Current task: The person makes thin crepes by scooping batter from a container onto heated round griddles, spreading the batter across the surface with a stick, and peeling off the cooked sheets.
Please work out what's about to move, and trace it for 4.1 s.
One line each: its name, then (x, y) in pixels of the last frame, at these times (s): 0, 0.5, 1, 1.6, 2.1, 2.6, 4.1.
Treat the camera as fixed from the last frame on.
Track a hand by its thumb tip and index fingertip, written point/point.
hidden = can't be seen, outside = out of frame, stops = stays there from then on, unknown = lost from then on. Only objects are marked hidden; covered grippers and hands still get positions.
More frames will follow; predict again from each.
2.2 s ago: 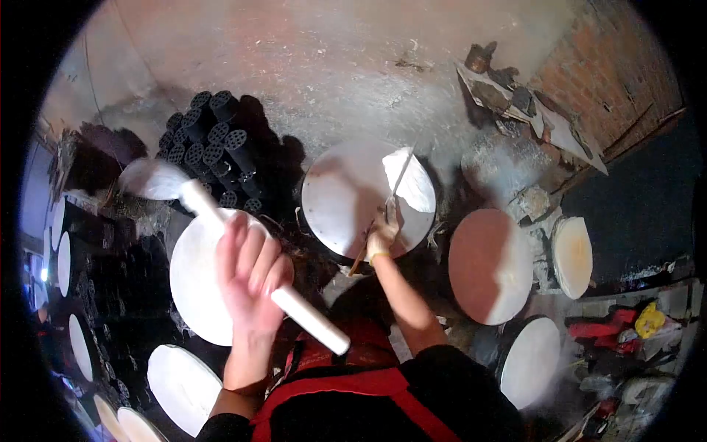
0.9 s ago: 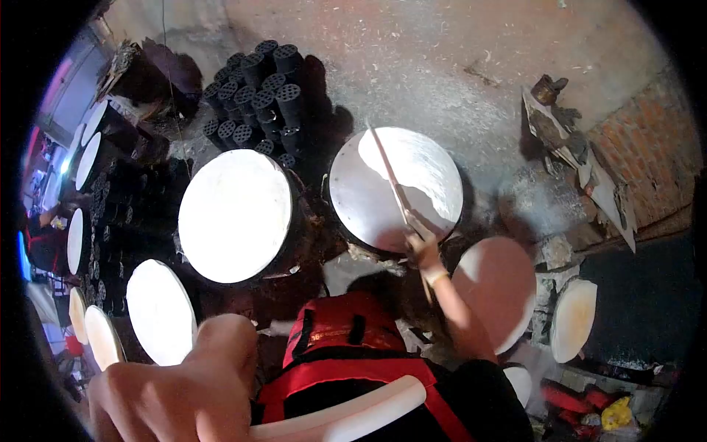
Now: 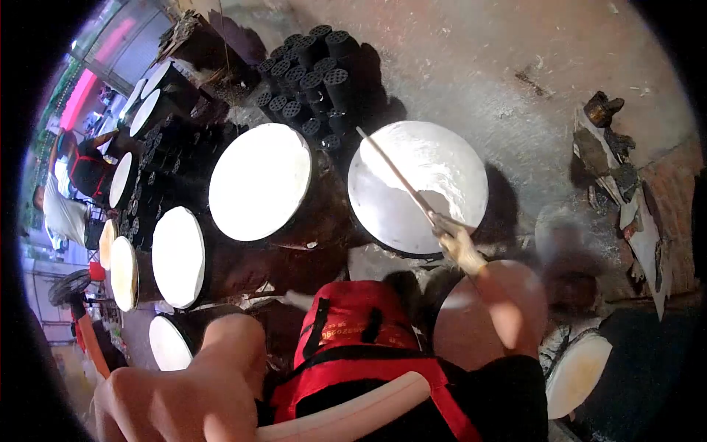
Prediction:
metal ladle with white handle: (326, 425) (331, 437) (167, 379) (153, 280) (195, 280) (236, 292) (354, 252)
long flat wooden spreading stick: (418, 201) (419, 230) (392, 259) (341, 214) (327, 233) (389, 268) (406, 274)
right hand: (438, 232)/(434, 217) (446, 268)/(441, 254) (402, 311)/(401, 302) (332, 225)/(336, 217) (326, 251)/(324, 246) (392, 289)/(386, 286) (398, 307)/(410, 293)

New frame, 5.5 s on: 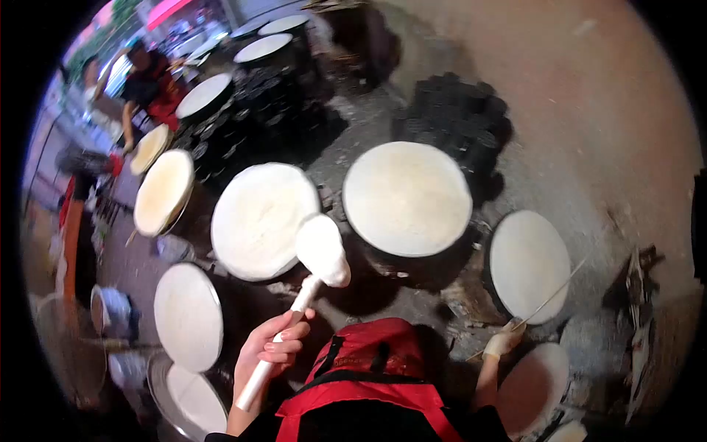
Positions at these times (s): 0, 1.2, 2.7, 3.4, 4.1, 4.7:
metal ladle with white handle: (300, 304) (206, 381) (187, 245) (260, 186) (210, 336) (219, 366)
long flat wooden spreading stick: (530, 314) (137, 203) (213, 215) (325, 223) (269, 216) (260, 233)
thin round crepe: (263, 220) (194, 183) (164, 194) stops
left hand: (287, 313)/(306, 314) (206, 384)/(209, 376) (193, 249)/(186, 246) (263, 200)/(259, 198) (220, 332)/(226, 338) (230, 362)/(233, 363)
right hand: (519, 318)/(524, 318) (148, 177)/(153, 170) (291, 218)/(266, 207) (332, 250)/(333, 234) (269, 225)/(267, 225) (265, 244)/(267, 242)

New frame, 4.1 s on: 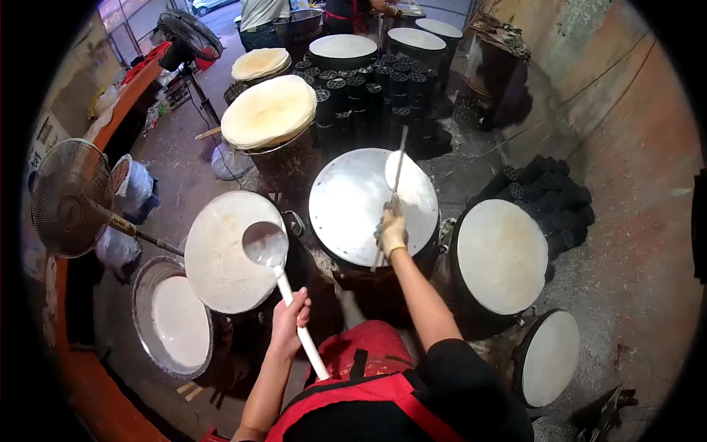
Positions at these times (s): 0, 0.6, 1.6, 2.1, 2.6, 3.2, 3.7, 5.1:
metal ladle with white handle: (285, 290) (268, 320) (331, 358) (336, 366) (291, 337) (228, 387) (249, 378) (322, 344)
long flat wooden spreading stick: (392, 201) (373, 211) (406, 206) (392, 225) (394, 272) (311, 235) (367, 276) (396, 247)
left hand: (302, 291)/(305, 300) (285, 321)/(287, 324) (344, 347)/(344, 342) (349, 355)/(346, 350) (306, 337)/(311, 336) (241, 389)/(245, 383) (262, 381)/(268, 374) (331, 350)/(333, 350)
right hand: (389, 210)/(385, 208) (375, 224)/(374, 222) (421, 219)/(413, 210) (430, 236)/(418, 230) (429, 307)/(422, 295) (308, 247)/(303, 249) (370, 275)/(357, 286) (392, 274)/(396, 258)

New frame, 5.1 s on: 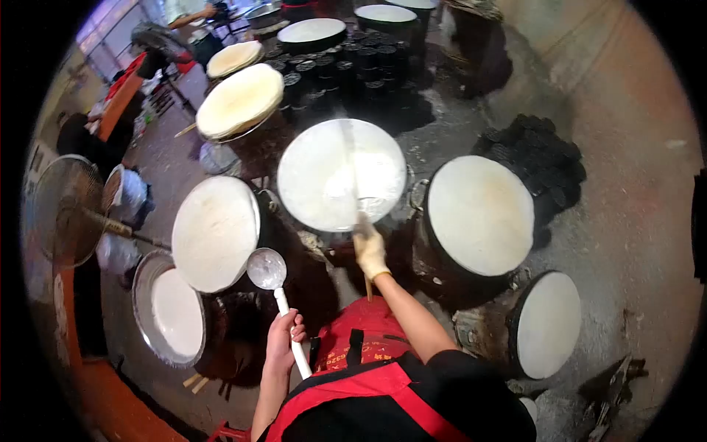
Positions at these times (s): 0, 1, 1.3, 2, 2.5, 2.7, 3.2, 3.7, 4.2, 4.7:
metal ladle with white handle: (283, 306) (293, 228) (292, 223) (290, 300) (338, 277) (342, 271) (290, 279) (207, 309) (176, 327) (163, 326)
long flat wooden spreading stick: (358, 208) (382, 224) (339, 240) (344, 241) (543, 149) (534, 158) (476, 112) (291, 22) (219, 113) (204, 150)
thin round crepe: (481, 214) (481, 214) (481, 214) (481, 214) (481, 214) (481, 214) (487, 191) (386, 57) (253, 76) (263, 85)
left hand: (292, 312)/(294, 313) (304, 230)/(301, 235) (301, 216)/(304, 217) (298, 300)/(295, 306) (342, 277)/(342, 281) (342, 271)/(343, 276) (290, 277)/(297, 277) (213, 306)/(215, 310) (175, 329)/(178, 322) (162, 331)/(164, 321)
right hand: (356, 235)/(360, 219) (385, 263)/(390, 251) (350, 265)/(349, 260) (373, 290)/(373, 265) (555, 193)/(556, 191) (539, 197)/(540, 200) (547, 196)/(555, 174) (358, 4)/outside (245, 88)/(242, 86) (242, 129)/(231, 113)

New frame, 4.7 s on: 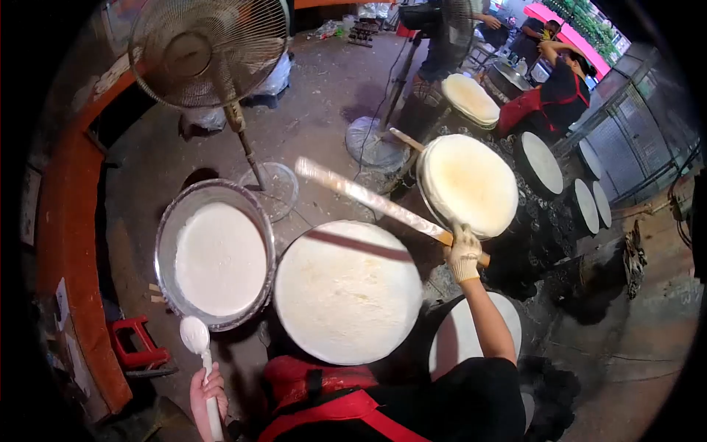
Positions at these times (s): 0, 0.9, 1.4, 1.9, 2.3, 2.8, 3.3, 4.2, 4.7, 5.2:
metal ladle with white handle: (207, 367) (214, 266) (84, 260) (166, 345) outside outside outside outside outside outside
long flat wooden spreading stick: (392, 210) (219, 277) (169, 263) (271, 352) outside outside outside outside outside outside
left hand: (201, 369)/(212, 365) (216, 265)/(214, 271) (83, 259)/(90, 267) (163, 340)/(173, 356) outside outside outside outside outside outside
right hand: (447, 246)/(455, 220) (241, 325)/(234, 301) (252, 350)/(226, 326) (305, 419)/(311, 410) outside outside outside outside outside outside

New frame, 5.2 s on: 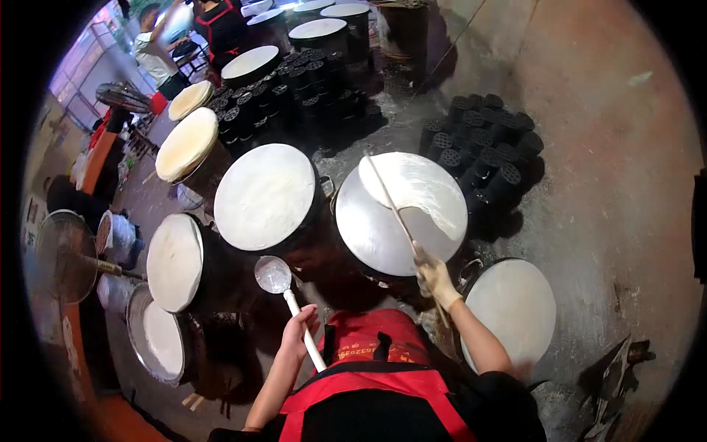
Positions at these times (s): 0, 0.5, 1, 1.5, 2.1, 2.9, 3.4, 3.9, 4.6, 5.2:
metal ladle with white handle: (293, 306) (294, 322) (298, 317) (267, 298) (203, 328) (240, 320) (286, 324) (295, 313) (315, 299) (345, 254)
long flat wooden spreading stick: (407, 234) (414, 230) (414, 247) (419, 301) (335, 237) (389, 283) (442, 259) (418, 258) (416, 264) (411, 281)
left hand: (310, 309)/(312, 308) (312, 325)/(314, 318) (317, 324)/(319, 315) (278, 312)/(284, 306) (215, 339)/(218, 332) (252, 337)/(258, 330) (300, 337)/(306, 333) (304, 322)/(303, 326) (321, 303)/(317, 309) (356, 256)/(355, 260)
right hand: (420, 262)/(414, 254) (445, 258)/(434, 247) (450, 283)/(442, 275) (417, 353)/(413, 343) (319, 248)/(332, 242) (387, 295)/(383, 294) (441, 281)/(444, 271) (408, 279)/(416, 269) (413, 293)/(418, 282) (410, 302)/(407, 296)

